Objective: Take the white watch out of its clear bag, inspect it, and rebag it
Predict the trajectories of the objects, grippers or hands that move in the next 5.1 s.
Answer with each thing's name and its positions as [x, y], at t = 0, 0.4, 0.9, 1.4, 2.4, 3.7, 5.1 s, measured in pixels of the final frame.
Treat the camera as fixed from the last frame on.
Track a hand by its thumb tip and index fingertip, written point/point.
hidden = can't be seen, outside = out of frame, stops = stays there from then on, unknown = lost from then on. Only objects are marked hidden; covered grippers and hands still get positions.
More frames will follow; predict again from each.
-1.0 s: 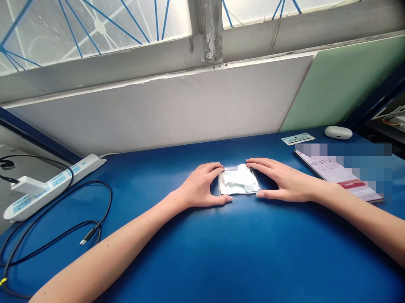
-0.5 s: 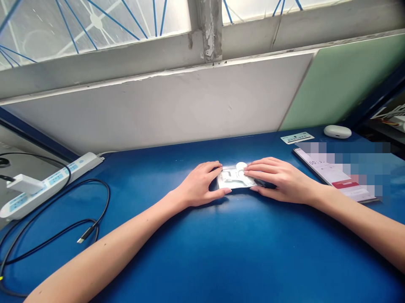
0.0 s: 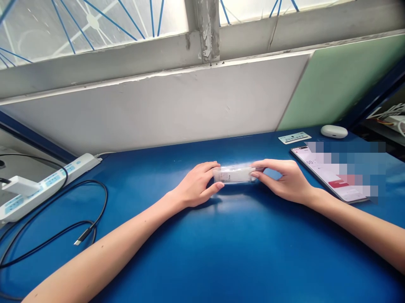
left hand: [224, 184]/[224, 173] [229, 201]/[225, 156] [229, 198]/[225, 169] [228, 199]/[225, 169] [230, 197]/[224, 170] [229, 194]/[222, 168] [227, 190]/[227, 171]
right hand: [254, 173]/[249, 170] [250, 169]/[245, 164] [253, 176]/[243, 167] [251, 180]/[241, 169] [253, 194]/[241, 164] [253, 191]/[243, 163] [253, 176]/[238, 167]

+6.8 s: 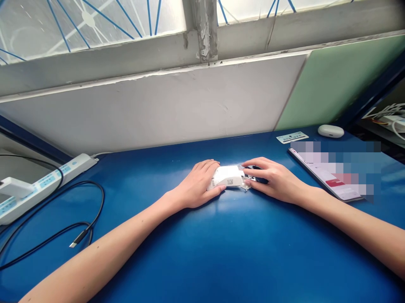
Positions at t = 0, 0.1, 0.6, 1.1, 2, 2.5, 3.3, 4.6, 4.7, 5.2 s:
white wristwatch: hidden hidden hidden hidden hidden hidden hidden [248, 174] [249, 173] [251, 152]
right hand: [247, 181]/[239, 175] [247, 183]/[239, 174] [246, 184]/[240, 180] [246, 182]/[243, 181] [248, 181]/[242, 176] [250, 180]/[244, 175] [246, 184]/[242, 175] [249, 178]/[243, 170] [250, 176]/[246, 170] [262, 156]/[254, 148]

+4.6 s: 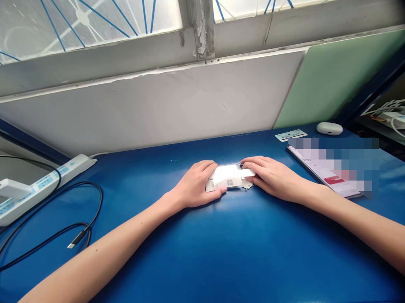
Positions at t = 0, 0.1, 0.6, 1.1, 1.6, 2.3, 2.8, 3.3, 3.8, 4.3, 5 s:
clear plastic bag with white label: [230, 177] [230, 177] [232, 178] [236, 180] [240, 183] stops
white wristwatch: [247, 173] [248, 172] [249, 151] [248, 157] [242, 170] [240, 146] [225, 148] [226, 145] [225, 144] [225, 146] [224, 142]
left hand: [224, 190]/[221, 170] [224, 190]/[221, 170] [225, 190]/[222, 170] [228, 185]/[221, 165] [235, 186]/[237, 168] [238, 175]/[248, 192] [240, 171]/[252, 181] [243, 177]/[258, 190] [235, 170]/[248, 185] [234, 167]/[246, 182] [229, 168]/[241, 181]
right hand: [247, 177]/[242, 169] [249, 175]/[244, 169] [260, 155]/[252, 146] [256, 161]/[248, 152] [253, 174]/[239, 162] [229, 139]/[229, 155] [222, 130]/[202, 146] [224, 128]/[203, 141] [225, 130]/[203, 140] [224, 132]/[204, 146] [227, 132]/[205, 139]

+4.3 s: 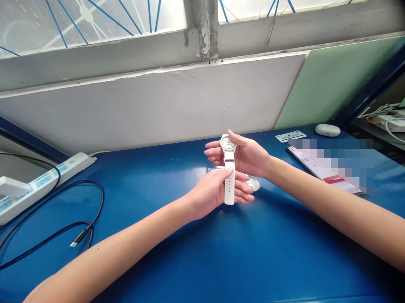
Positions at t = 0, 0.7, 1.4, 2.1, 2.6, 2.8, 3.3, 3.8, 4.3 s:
white wristwatch: [228, 145] [228, 141] [230, 143] [226, 144] [226, 143] [226, 144] [227, 141] [231, 140] [222, 150]
left hand: [237, 166]/[249, 180] [232, 167]/[244, 179] [232, 166]/[245, 170] [241, 170]/[248, 178] [243, 175]/[253, 178] [244, 175]/[253, 179] [240, 170]/[254, 182] [237, 167]/[240, 161] [233, 162]/[233, 157]
right hand: [227, 132]/[208, 145] [231, 132]/[209, 138] [226, 124]/[219, 131] [214, 156]/[207, 151] [215, 150]/[206, 148] [216, 153]/[206, 149] [217, 147]/[208, 142] [232, 120]/[226, 128] [215, 147]/[221, 153]

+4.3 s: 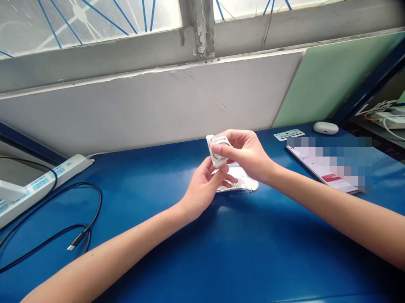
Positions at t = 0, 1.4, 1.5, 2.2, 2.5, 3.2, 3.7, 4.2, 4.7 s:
white wristwatch: [218, 151] [223, 156] [222, 156] [225, 149] [218, 149] [253, 174] [262, 171] [250, 176] [243, 177]
left hand: [230, 162]/[231, 157] [234, 163]/[246, 181] [234, 162]/[246, 183] [228, 156]/[235, 172] [218, 160]/[220, 164] [235, 197]/[232, 170] [226, 188]/[229, 170] [227, 190]/[231, 173] [227, 190]/[232, 173]
right hand: [211, 148]/[218, 154] [228, 120]/[204, 142] [226, 124]/[203, 144] [224, 127]/[210, 136] [222, 140]/[213, 142] [260, 180]/[253, 171] [270, 172]/[264, 167] [256, 182]/[244, 177] [261, 182]/[244, 182]

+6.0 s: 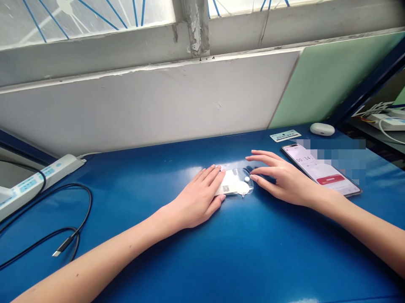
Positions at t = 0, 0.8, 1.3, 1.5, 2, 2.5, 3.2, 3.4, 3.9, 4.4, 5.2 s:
right hand: [255, 179]/[250, 179] [246, 193]/[234, 183] [245, 192]/[233, 184] [246, 190]/[232, 184] [243, 191]/[231, 181] [242, 190]/[233, 181] [240, 199]/[231, 182] [241, 198]/[229, 182] [242, 198]/[227, 181] [241, 200]/[226, 187] [239, 190]/[228, 182]

